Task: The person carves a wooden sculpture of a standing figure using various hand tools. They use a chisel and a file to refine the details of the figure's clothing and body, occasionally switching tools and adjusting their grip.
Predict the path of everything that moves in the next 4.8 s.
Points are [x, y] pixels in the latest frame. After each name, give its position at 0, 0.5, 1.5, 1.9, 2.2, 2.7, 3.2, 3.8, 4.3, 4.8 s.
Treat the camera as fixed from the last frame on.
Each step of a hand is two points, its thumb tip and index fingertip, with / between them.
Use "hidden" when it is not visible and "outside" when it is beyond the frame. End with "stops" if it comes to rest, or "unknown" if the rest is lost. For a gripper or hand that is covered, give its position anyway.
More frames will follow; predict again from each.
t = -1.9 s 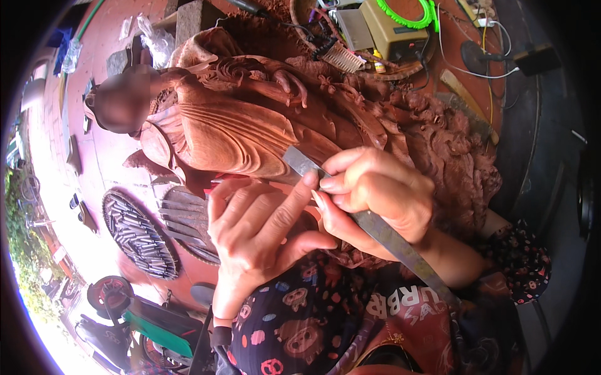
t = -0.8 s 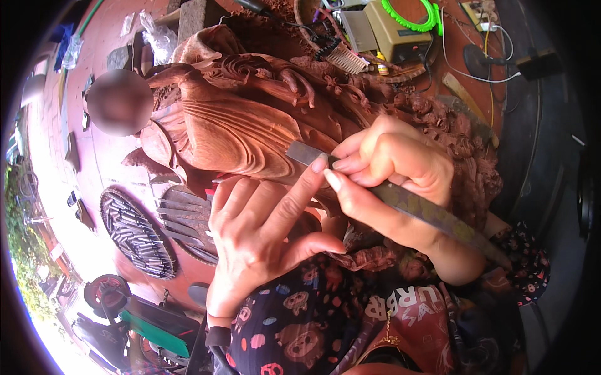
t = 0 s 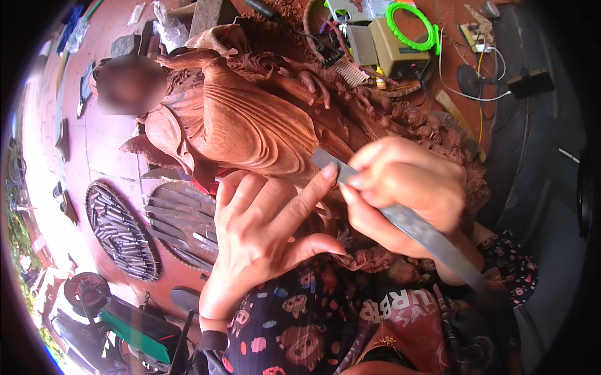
dark flat steel chisel: [404, 217] [386, 88] [304, 36] [295, 39] [295, 36] [300, 29] [305, 27] [326, 27] [324, 18] [309, 22]
left hand: [338, 245]/[326, 168] [393, 299]/[421, 238] [440, 199]/[459, 123] [438, 198]/[457, 121] [436, 192]/[452, 113] [444, 197]/[469, 107] [438, 148]/[451, 88] [443, 166]/[445, 82] [443, 195]/[451, 95] [444, 193]/[453, 92]
right hand: [357, 187]/[380, 193] [367, 120]/[347, 110] [308, 110]/[300, 99] [308, 112]/[300, 99] [308, 112]/[300, 99] [308, 112]/[302, 96] [300, 107]/[294, 92] [298, 109]/[292, 95] [307, 112]/[300, 97] [294, 106]/[287, 90]

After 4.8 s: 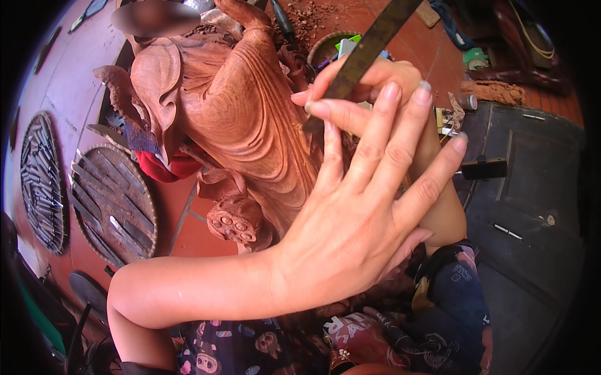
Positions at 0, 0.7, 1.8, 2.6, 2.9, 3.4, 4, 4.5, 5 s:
dark flat steel chisel: [368, 49] [360, 52] [371, 42] [461, 188] [452, 235] [440, 219] [521, 253] [543, 273] [544, 210]
left hand: [413, 234]/[454, 150] [409, 230]/[448, 146] [406, 229]/[446, 138] [315, 354]/[337, 316] [270, 343]/[274, 311] [215, 290]/[206, 266] [173, 227]/[173, 218] [150, 299]/[148, 296] [134, 303]/[115, 292]
right hand: [311, 110]/[307, 94] [307, 110]/[305, 95] [308, 111]/[306, 98] [425, 176]/[406, 164] [420, 251]/[399, 232] [392, 239]/[400, 228] [502, 259]/[471, 248] [513, 292]/[490, 282] [503, 246]/[500, 233]

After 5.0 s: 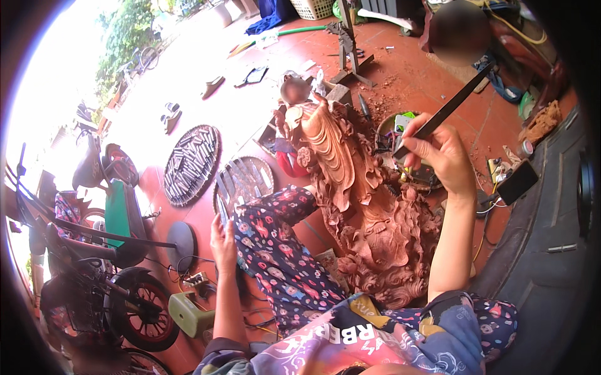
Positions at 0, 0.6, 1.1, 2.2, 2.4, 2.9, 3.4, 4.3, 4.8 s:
dark flat steel chisel: [445, 111] [399, 127] [394, 144] [308, 172] [288, 163] [236, 228] [259, 208] hidden hidden
left hand: [229, 221]/[221, 213] [281, 153]/[285, 145] [272, 169]/[277, 165] [294, 183]/[296, 181] [286, 189]/[286, 180] [235, 220]/[232, 221] [260, 214]/[258, 215] [245, 228]/[243, 229] [245, 218]/[242, 218]
right hand: [408, 139]/[408, 137] [375, 164]/[375, 162] [377, 178]/[376, 176] [322, 221]/[317, 215] [303, 223]/[301, 216] [343, 222]/[338, 212] [346, 219]/[342, 209] stops

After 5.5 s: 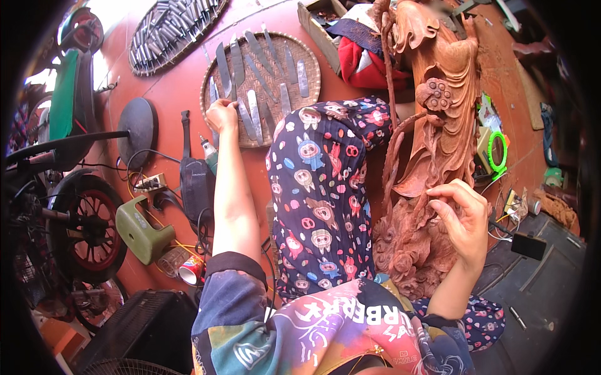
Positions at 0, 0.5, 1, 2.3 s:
round-tipped steel scraper blade: [246, 120] [243, 113] [231, 112] [497, 170]
left hand: [234, 103]/[229, 104] [247, 118]/[237, 119] [235, 115]/[226, 117] [288, 18]/[283, 11]
right hand: [433, 204]/[433, 193] [435, 206]/[435, 195] [456, 206]/[457, 195] [474, 138]/[487, 143]

